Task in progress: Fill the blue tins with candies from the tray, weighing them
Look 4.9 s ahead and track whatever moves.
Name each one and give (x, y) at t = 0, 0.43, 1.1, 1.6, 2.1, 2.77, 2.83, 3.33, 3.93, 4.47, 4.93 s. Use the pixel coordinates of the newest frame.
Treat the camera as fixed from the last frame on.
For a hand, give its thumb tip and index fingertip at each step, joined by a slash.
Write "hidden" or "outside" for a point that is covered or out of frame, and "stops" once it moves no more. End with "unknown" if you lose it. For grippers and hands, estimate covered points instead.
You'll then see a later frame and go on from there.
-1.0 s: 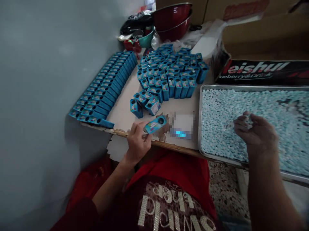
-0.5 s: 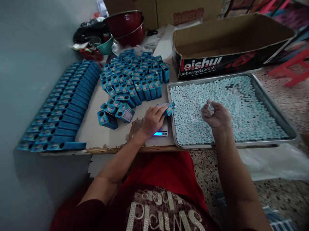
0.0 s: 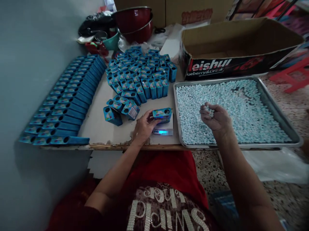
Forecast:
blue candy tin: (162, 115) (161, 114) (161, 114) (158, 114) (160, 114) (160, 114) (160, 114) (160, 114) (160, 114) (160, 114) (169, 109)
handful of pale blue candies: (208, 112) (193, 117) (177, 110) (191, 113) (203, 115) (204, 117) (205, 117) (210, 115) (198, 118) hidden hidden
left hand: (161, 120)/(156, 110) (142, 128)/(141, 121) (139, 127)/(139, 121) (143, 128)/(144, 123) (152, 134)/(153, 130) (176, 135)/(178, 137) (177, 135)/(177, 138) (142, 139)/(146, 142) (140, 125)/(143, 125) (176, 109)/(178, 98) (167, 109)/(170, 105)
right hand: (203, 107)/(206, 105) (184, 114)/(184, 112) (164, 106)/(168, 106) (159, 114)/(162, 112) (194, 111)/(195, 110) (198, 111)/(200, 113) (199, 111)/(200, 114) (201, 110)/(205, 107) (189, 112)/(189, 111) (197, 103)/(198, 100) (191, 98)/(190, 103)

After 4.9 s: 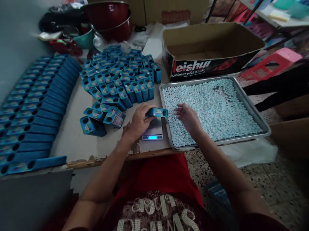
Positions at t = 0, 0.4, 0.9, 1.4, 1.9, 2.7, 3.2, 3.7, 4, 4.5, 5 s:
blue candy tin: (157, 113) (175, 104) (155, 111) (149, 120) (149, 120) (151, 120) (168, 112) (150, 121) stops
left hand: (155, 113)/(158, 108) (170, 101)/(178, 101) (156, 117)/(150, 108) (142, 128)/(132, 115) (132, 131)/(132, 125) (152, 124)/(149, 115) (162, 113)/(170, 109) (152, 126)/(148, 115) (145, 129)/(141, 115) (128, 128)/(125, 119) (138, 124)/(136, 108)
right hand: (178, 100)/(177, 105) (182, 104)/(179, 107) (178, 112)/(178, 108) (177, 120)/(173, 112) (187, 113)/(187, 112) (173, 115)/(174, 112) (177, 108)/(176, 110) (172, 116)/(174, 115) (167, 115)/(170, 116) (171, 107)/(171, 107) (168, 110)/(169, 108)

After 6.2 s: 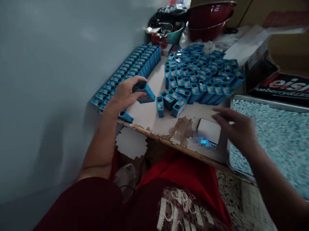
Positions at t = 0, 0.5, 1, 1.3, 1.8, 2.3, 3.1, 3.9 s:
blue candy tin: (144, 92) (128, 112) (132, 110) stops
blue candy tin: (160, 107) (160, 107) (208, 123) (214, 126) stops
left hand: (140, 96)/(144, 86) (132, 114)/(135, 108) (137, 115)/(140, 102) (150, 118)/(158, 108) (174, 121)/(181, 118) (197, 131)/(202, 118) (201, 135)/(202, 120) (189, 130)/(188, 119)

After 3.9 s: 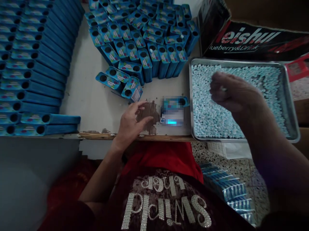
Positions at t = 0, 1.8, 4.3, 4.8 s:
blue candy tin: (175, 103) (175, 103) hidden (52, 109)
blue candy tin: (132, 90) (132, 90) (179, 106) (177, 104)
left hand: (151, 117)/(147, 103) (159, 115)/(160, 100) unknown
right hand: (212, 76)/(216, 85) (211, 99)/(214, 97) (188, 112)/(194, 103) (201, 101)/(202, 97)

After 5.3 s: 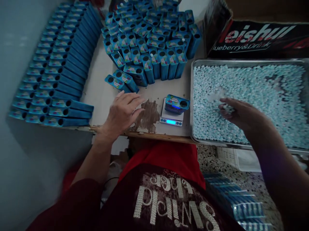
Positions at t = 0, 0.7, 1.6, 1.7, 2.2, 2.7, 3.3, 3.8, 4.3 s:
blue candy tin: (177, 105) (176, 104) (191, 83) (184, 88) (172, 104) (175, 105) (175, 105) (174, 105) (197, 94)
left hand: (142, 108)/(146, 101) (172, 110)/(172, 97) (190, 88)/(185, 77) (182, 94)/(176, 82) (171, 109)/(166, 98) (161, 111)/(156, 98) (158, 109)/(152, 97) (171, 112)/(162, 94) (181, 93)/(196, 89)
right hand: (217, 102)/(220, 105) (204, 101)/(209, 101) (206, 86)/(206, 86) (206, 86)/(206, 85) (212, 81)/(211, 85) (200, 102)/(202, 99) (208, 97)/(210, 96) (203, 98)/(205, 96) (200, 73)/(195, 94)

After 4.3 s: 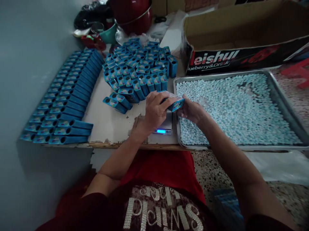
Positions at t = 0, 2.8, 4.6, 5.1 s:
blue candy tin: (175, 105) (77, 118) (74, 117) (74, 117)
blue candy tin: (114, 105) (144, 111) (163, 114) (163, 114)
left hand: (165, 105)/(176, 101) (78, 113)/(86, 108) (132, 120)/(135, 109) (160, 125)/(152, 108)
right hand: (178, 89)/(177, 105) (145, 110)/(149, 110) (207, 113)/(206, 112) (191, 108)/(197, 113)

